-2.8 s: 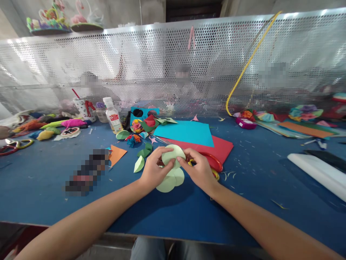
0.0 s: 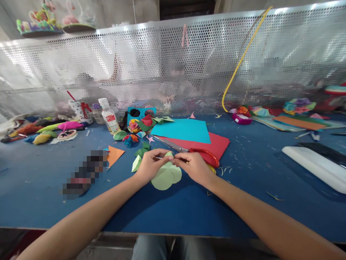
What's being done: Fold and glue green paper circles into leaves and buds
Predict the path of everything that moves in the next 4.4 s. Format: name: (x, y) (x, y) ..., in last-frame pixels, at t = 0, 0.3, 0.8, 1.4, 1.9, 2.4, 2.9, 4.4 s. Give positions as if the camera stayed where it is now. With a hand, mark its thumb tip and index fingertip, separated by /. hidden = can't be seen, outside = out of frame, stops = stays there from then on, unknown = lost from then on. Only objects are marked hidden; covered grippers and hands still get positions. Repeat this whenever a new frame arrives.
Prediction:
light green paper circle: (169, 157) (169, 158) (170, 160) (170, 162) (167, 161) (166, 156) (149, 140) (160, 149)
light green paper circle: (174, 174) (174, 174) (174, 174) (174, 174) (174, 174) (174, 174) (165, 178) (169, 176)
left hand: (172, 156)/(172, 154) (173, 156)/(171, 159) (173, 157)/(172, 160) (171, 159)/(173, 161) (170, 159)/(172, 159) (159, 154)/(166, 152) (144, 141)/(148, 141) (163, 149)/(162, 152)
right hand: (173, 158)/(173, 165) (174, 159)/(171, 165) (174, 160)/(173, 163) (172, 161)/(173, 168) (174, 160)/(168, 162) (175, 156)/(170, 152) (161, 176)/(159, 165) (163, 145)/(162, 145)

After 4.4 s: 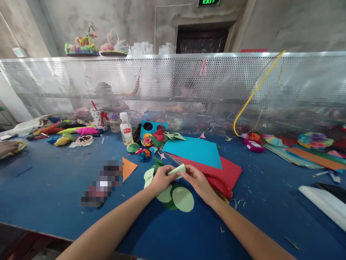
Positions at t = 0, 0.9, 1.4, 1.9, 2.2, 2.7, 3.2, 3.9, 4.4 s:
light green paper circle: (177, 170) (182, 166) (183, 172) (180, 169) (180, 168) (180, 169) (184, 173) (187, 178) (196, 170)
left hand: (180, 171)/(179, 172) (173, 162)/(182, 165) (185, 175)/(185, 171) (183, 171)/(181, 171) (182, 172)/(182, 171) (184, 173)/(181, 172) (183, 173)/(183, 176) (184, 178)/(184, 182) (185, 179)/(184, 184)
right hand: (183, 168)/(180, 167) (191, 166)/(188, 168) (189, 170)/(184, 168) (187, 172)/(181, 172) (186, 173)/(181, 172) (187, 173)/(181, 175) (186, 174)/(184, 172) (201, 163)/(199, 165) (196, 164)/(194, 168)

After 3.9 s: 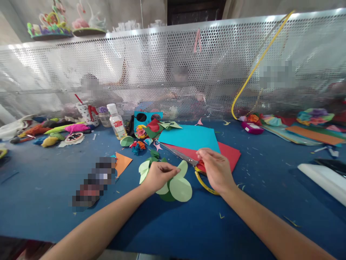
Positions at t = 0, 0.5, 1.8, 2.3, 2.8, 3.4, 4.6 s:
light green paper circle: (182, 170) (191, 161) (180, 162) (176, 165) (180, 160) (180, 158) (179, 164)
left hand: (179, 170)/(179, 174) (180, 171)/(180, 175) (172, 165)/(171, 164) (172, 161)/(171, 156) (181, 172)/(180, 165) (176, 164)/(176, 164) (178, 166)/(172, 156)
right hand: (196, 153)/(194, 155) (191, 154)/(189, 158) (180, 166)/(175, 163) (183, 169)/(177, 166) (189, 162)/(182, 158) (184, 164)/(184, 165) (181, 166)/(183, 159)

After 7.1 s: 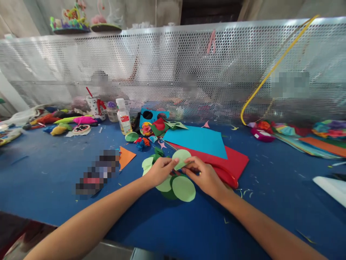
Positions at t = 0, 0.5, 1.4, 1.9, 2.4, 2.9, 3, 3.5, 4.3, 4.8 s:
light green paper circle: (181, 159) (177, 159) (177, 163) (177, 165) (185, 170) (183, 173) (185, 171) (185, 171) (185, 172) (182, 171)
left hand: (180, 160)/(180, 170) (181, 162)/(179, 165) (181, 162)/(179, 159) (181, 160)/(180, 161) (185, 169)/(184, 176) (189, 181)/(187, 181) (188, 177)/(185, 180) (189, 176)/(185, 181) (188, 178)/(186, 183) (184, 176)/(180, 180)
right hand: (184, 169)/(184, 164) (185, 172)/(179, 168) (184, 173)/(181, 168) (182, 178)/(180, 172) (185, 170)/(190, 169) (184, 169)/(186, 172) (185, 169)/(185, 171) (185, 169)/(185, 173) (185, 169)/(183, 173) (183, 173)/(179, 168)

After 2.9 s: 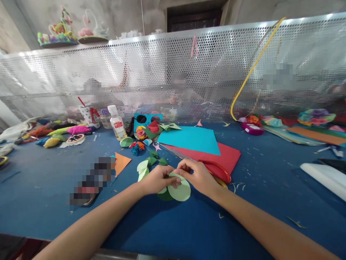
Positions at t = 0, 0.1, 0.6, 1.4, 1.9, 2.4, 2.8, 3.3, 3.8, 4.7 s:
light green paper circle: (176, 174) (178, 171) (178, 172) (178, 173) (175, 171) (176, 166) (176, 162) (179, 162) (177, 162) (175, 166)
left hand: (182, 180)/(180, 181) (181, 177)/(179, 180) (181, 176)/(179, 181) (180, 178)/(180, 183) (177, 176)/(175, 181) (179, 176)/(181, 173) (174, 161)/(177, 163) (176, 164)/(178, 164) (172, 160)/(175, 159) (173, 166)/(175, 159)
right hand: (176, 169)/(179, 172) (177, 170)/(178, 172) (178, 169)/(178, 173) (177, 170)/(177, 174) (176, 174)/(173, 169) (183, 164)/(176, 161) (184, 159)/(177, 156) (182, 160)/(179, 158) (183, 162)/(181, 152) (180, 167)/(182, 169)

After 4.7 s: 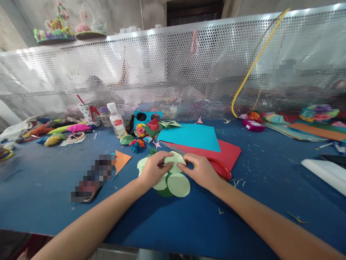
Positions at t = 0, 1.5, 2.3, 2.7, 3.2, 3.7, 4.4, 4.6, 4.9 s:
light green paper circle: (175, 162) (172, 170) (174, 168) (174, 167) (172, 168) (171, 171) (175, 165) stops
left hand: (173, 163)/(174, 156) (177, 170)/(177, 168) (176, 171)/(172, 176) (173, 171)/(175, 174) (173, 169)/(176, 173) (169, 173)/(171, 178) (170, 168)/(179, 162) (169, 171)/(179, 164) (173, 164)/(175, 164)
right hand: (180, 163)/(182, 166) (177, 169)/(176, 168) (178, 168)/(172, 169) (176, 169)/(173, 166) (177, 166)/(175, 167) (175, 171)/(173, 171) (181, 169)/(176, 169) (180, 176)/(176, 172) (180, 165)/(175, 161)

